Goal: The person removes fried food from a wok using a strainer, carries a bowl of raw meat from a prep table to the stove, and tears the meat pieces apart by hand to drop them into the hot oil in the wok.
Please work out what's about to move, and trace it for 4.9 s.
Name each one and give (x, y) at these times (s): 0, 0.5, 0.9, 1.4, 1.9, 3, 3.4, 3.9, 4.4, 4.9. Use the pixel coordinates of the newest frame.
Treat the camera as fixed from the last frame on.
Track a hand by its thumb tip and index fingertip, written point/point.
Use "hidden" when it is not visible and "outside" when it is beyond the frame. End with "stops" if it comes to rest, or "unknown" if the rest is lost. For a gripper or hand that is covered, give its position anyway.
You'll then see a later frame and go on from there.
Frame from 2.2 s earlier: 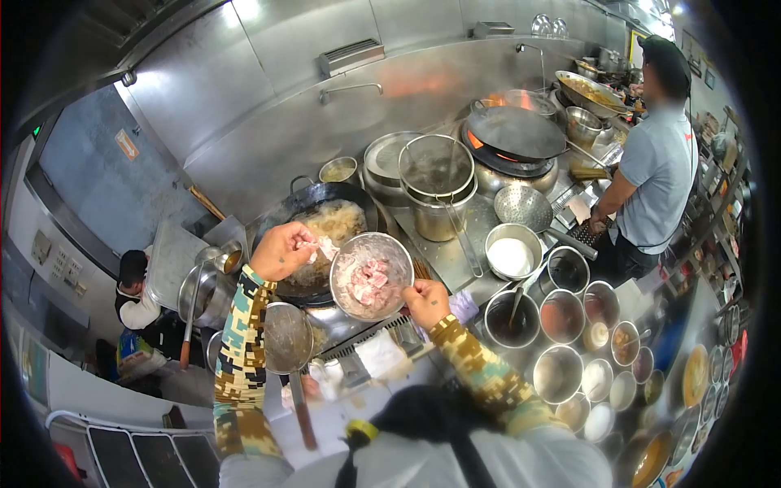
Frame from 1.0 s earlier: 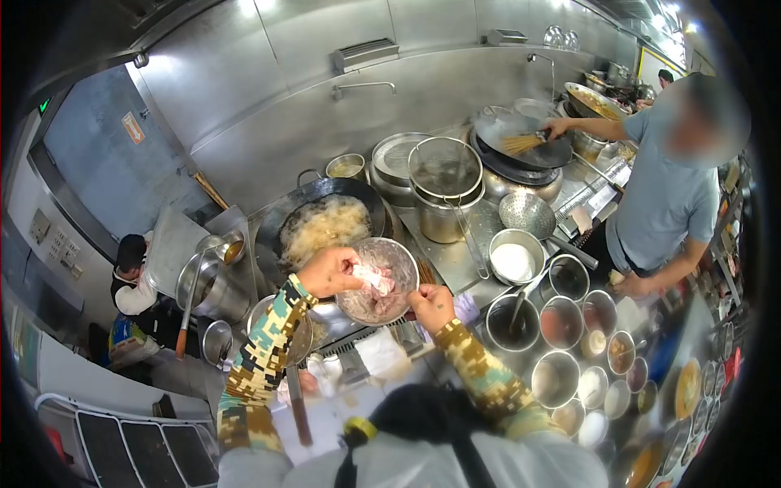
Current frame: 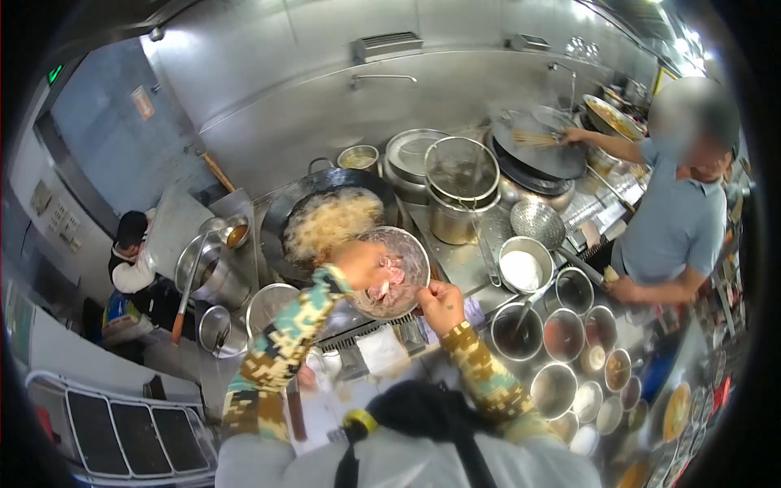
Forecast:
steel bowl with batter residue: (387, 273) (400, 273) (427, 270) (389, 276) (404, 277) (404, 278) (427, 277) (407, 274) (455, 288) (555, 422)
battered raw meat pieces: (387, 279) (389, 287) (411, 283) (396, 296) (402, 291) (408, 296) (431, 297) (412, 292) hidden hidden
left hand: (383, 269)/(380, 259) (368, 237)/(372, 225) (335, 254)/(335, 251) (386, 291)/(394, 281) (351, 237)/(350, 229) (377, 246)/(375, 239) (345, 252)/(342, 251) (416, 290)/(412, 281) (371, 242)/(364, 235) (504, 329)/(512, 316)
right hand: (420, 290)/(416, 301) (427, 291)/(420, 296) (450, 291)/(445, 300) (425, 291)/(419, 300) (434, 293)/(430, 301) (435, 292)/(431, 303) (452, 296)/(447, 305) (438, 292)/(434, 302) (476, 310)/(470, 317) (526, 425)/(517, 424)

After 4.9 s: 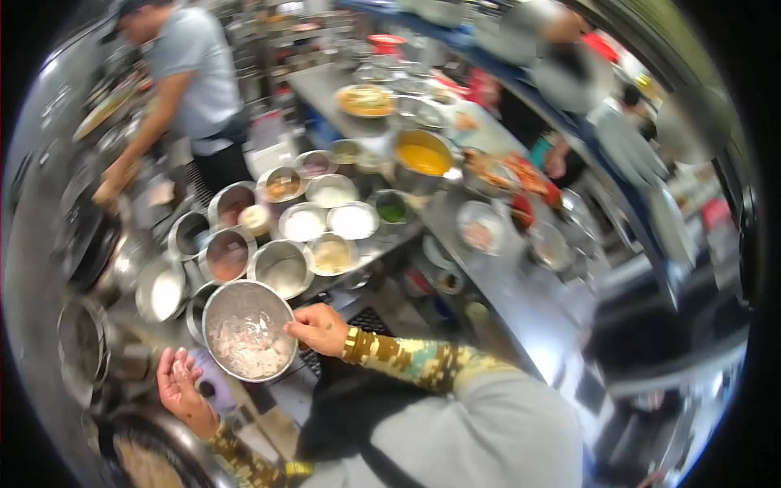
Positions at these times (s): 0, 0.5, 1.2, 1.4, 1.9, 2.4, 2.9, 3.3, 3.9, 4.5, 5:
steel bowl with batter residue: (250, 331) (571, 258) (584, 243) (584, 243) (584, 243) (584, 243) hidden hidden hidden hidden hidden
steel bowl dusted with white starch: (481, 228) (481, 228) (477, 234) (451, 286) (436, 309) (437, 302) (472, 247) (484, 240) hidden hidden hidden
clump of starch-coated raw meat: (480, 234) (480, 234) (473, 239) (454, 291) (429, 309) (420, 294) (389, 320) (238, 471) outside (204, 471) (204, 473)
left hand: (176, 366)/(168, 351) (372, 309)/(365, 296) (441, 326)/(432, 315) (456, 306)/(449, 289) (429, 313)/(420, 290) (437, 305)/(424, 281) (363, 332)/(375, 308) (230, 482)/(224, 465) outside (199, 468)/(194, 462) (194, 473)/(191, 465)
right hand: (290, 326)/(292, 334) (552, 279)/(548, 282) (486, 248)/(482, 241) (471, 290)/(459, 272) (451, 306)/(438, 281) (452, 303)/(445, 273) (486, 256)/(478, 249) (443, 267)/(438, 269) (230, 411)/(226, 405) (189, 464)/(187, 469) (192, 467)/(189, 466)

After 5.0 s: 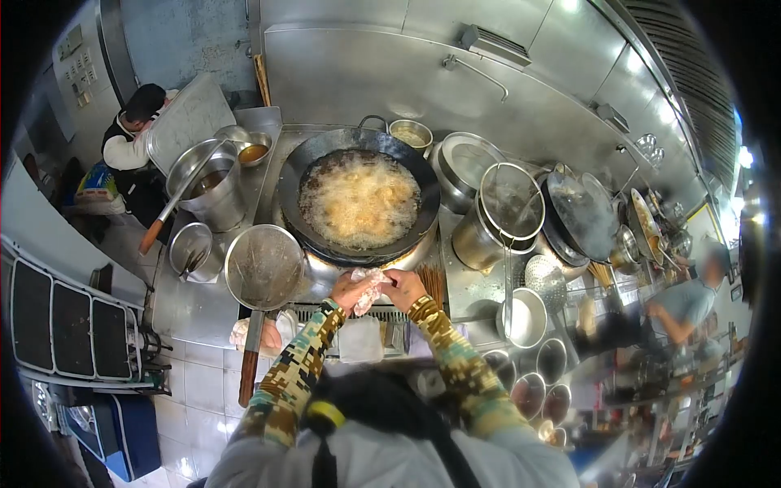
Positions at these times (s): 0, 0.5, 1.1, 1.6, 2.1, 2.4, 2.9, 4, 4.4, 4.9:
clump of starch-coated raw meat: (367, 289) (348, 285) (333, 299) (330, 300) (363, 295) (355, 293) (355, 301) (347, 292) (324, 291) (325, 292)
left hand: (373, 280)/(379, 280) (349, 273)/(353, 270) (328, 281)/(343, 283) (332, 291)/(343, 289) (365, 291)/(369, 285) (356, 278)/(364, 277) (361, 294)/(364, 293) (352, 282)/(356, 277) (327, 273)/(329, 275) (319, 277)/(327, 277)
right hand: (381, 285)/(381, 278) (417, 270)/(406, 270) (395, 213)/(390, 210) (396, 238)/(399, 237) (403, 276)/(399, 273) (412, 268)/(408, 271) (391, 261)/(389, 264) (389, 258)/(381, 266) (372, 271)/(369, 269) (385, 222)/(388, 218)

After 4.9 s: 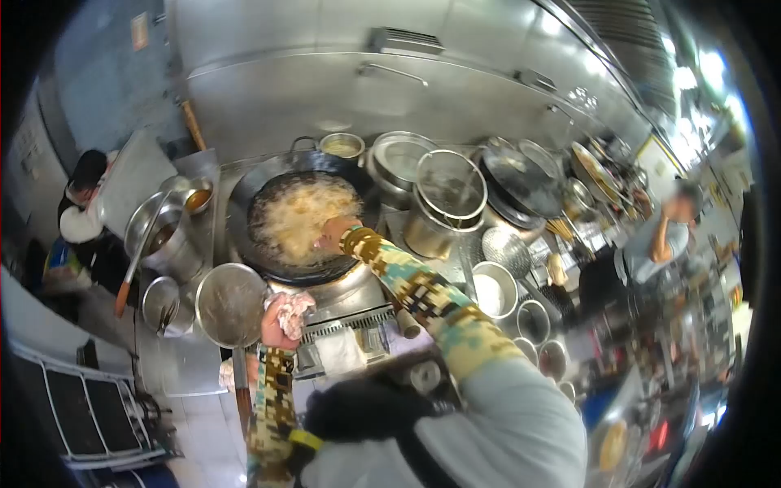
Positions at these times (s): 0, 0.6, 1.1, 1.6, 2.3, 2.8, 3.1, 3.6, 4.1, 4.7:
clump of starch-coated raw meat: (292, 311) (325, 301) (301, 305) (286, 311) (296, 295) (279, 296) (284, 295) (284, 291) (289, 300) (279, 297)
left hand: (282, 298)/(290, 297) (335, 300)/(337, 293) (310, 300)/(309, 296) (293, 312)/(289, 296) (299, 292)/(296, 284) (285, 292)/(282, 284) (293, 296)/(294, 289) (292, 295)/(298, 276) (297, 303)/(303, 296) (282, 294)/(292, 278)
right hand: (331, 233)/(333, 229) (341, 293)/(336, 286) (379, 255)/(372, 253) (308, 230)/(320, 233) (323, 285)/(318, 279) (338, 265)/(332, 261) (301, 282)/(294, 275) (316, 264)/(314, 258) (305, 270)/(301, 272) (322, 244)/(312, 254)

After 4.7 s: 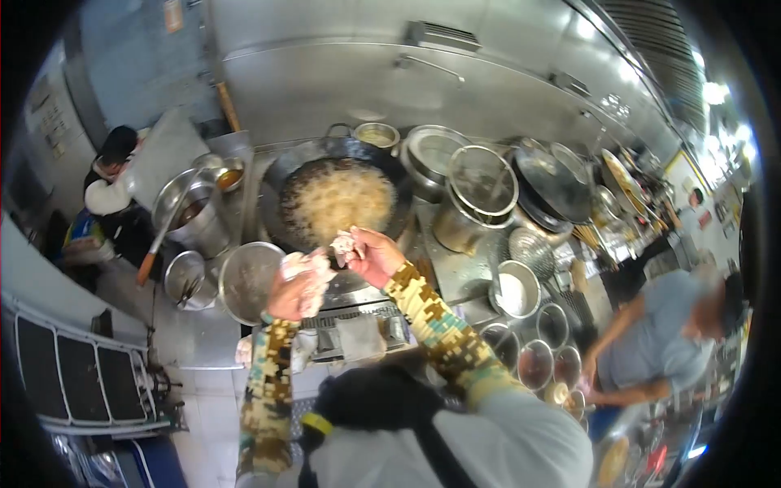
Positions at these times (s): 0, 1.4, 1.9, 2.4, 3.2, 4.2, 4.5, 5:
clump of starch-coated raw meat: (309, 277) (285, 296) (285, 289) (293, 278) (312, 270) (267, 270) (256, 268) (273, 269)
left hand: (312, 274)/(323, 259) (285, 286)/(288, 277) (292, 287)/(292, 271) (299, 273)/(301, 265) (314, 267)/(316, 254) (267, 259)/(269, 253) (236, 264)/(249, 252) (270, 262)/(276, 252)
right hand: (356, 228)/(345, 237) (375, 187)/(373, 205) (350, 227)/(363, 220) (336, 257)/(330, 251) (339, 252)/(331, 250) (363, 183)/(368, 180) (330, 165)/(336, 181) (345, 228)/(353, 229)

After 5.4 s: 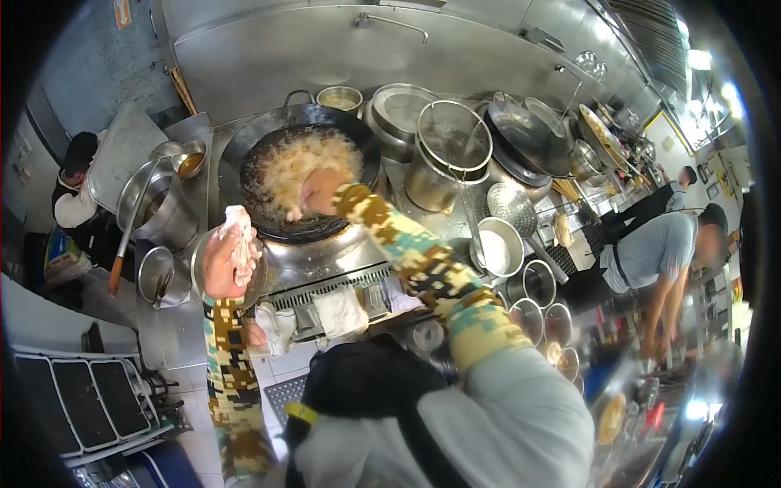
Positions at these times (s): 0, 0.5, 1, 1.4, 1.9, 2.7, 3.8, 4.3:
clump of starch-coated raw meat: (240, 242) (241, 232) (261, 224) (262, 222) (261, 228) (211, 273) (237, 238) (273, 217)
left hand: (233, 228)/(241, 220) (248, 219)/(251, 211) (264, 221)/(263, 215) (259, 219)/(260, 213) (264, 217)/(266, 218) (200, 257)/(208, 252) (233, 226)/(237, 217) (286, 223)/(271, 211)
right hand: (308, 195)/(310, 198) (257, 229)/(226, 205) (286, 196)/(279, 202) (280, 219)/(275, 219) (274, 231)/(270, 220) (251, 158)/(247, 149) (279, 208)/(277, 204) (293, 198)/(289, 203)

